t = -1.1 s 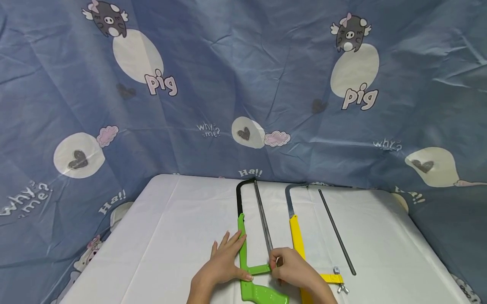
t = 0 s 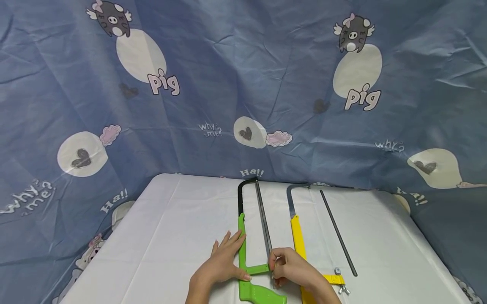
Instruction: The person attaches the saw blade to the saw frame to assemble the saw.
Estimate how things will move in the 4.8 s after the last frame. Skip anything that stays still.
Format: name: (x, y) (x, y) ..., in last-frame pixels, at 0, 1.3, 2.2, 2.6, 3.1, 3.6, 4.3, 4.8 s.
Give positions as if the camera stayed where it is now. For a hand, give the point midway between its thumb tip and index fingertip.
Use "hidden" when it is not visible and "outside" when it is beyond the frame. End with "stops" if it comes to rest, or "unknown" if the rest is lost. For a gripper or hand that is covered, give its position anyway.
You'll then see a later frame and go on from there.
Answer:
right hand: (268, 273) (267, 272) (267, 274) (269, 271) (268, 255) (279, 246) (292, 238) (311, 236)

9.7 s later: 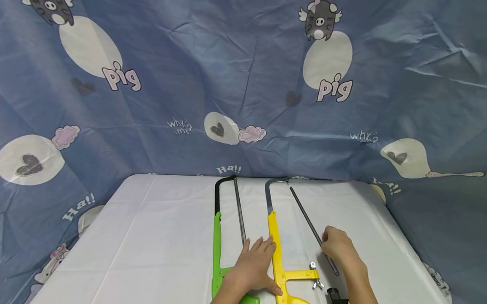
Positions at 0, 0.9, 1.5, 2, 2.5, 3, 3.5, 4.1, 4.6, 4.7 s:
thin metal hacksaw blade: (314, 231) (318, 230) (306, 225) (314, 206) (308, 207) stops
right hand: (320, 244) (319, 244) (322, 240) (325, 226) (320, 227) stops

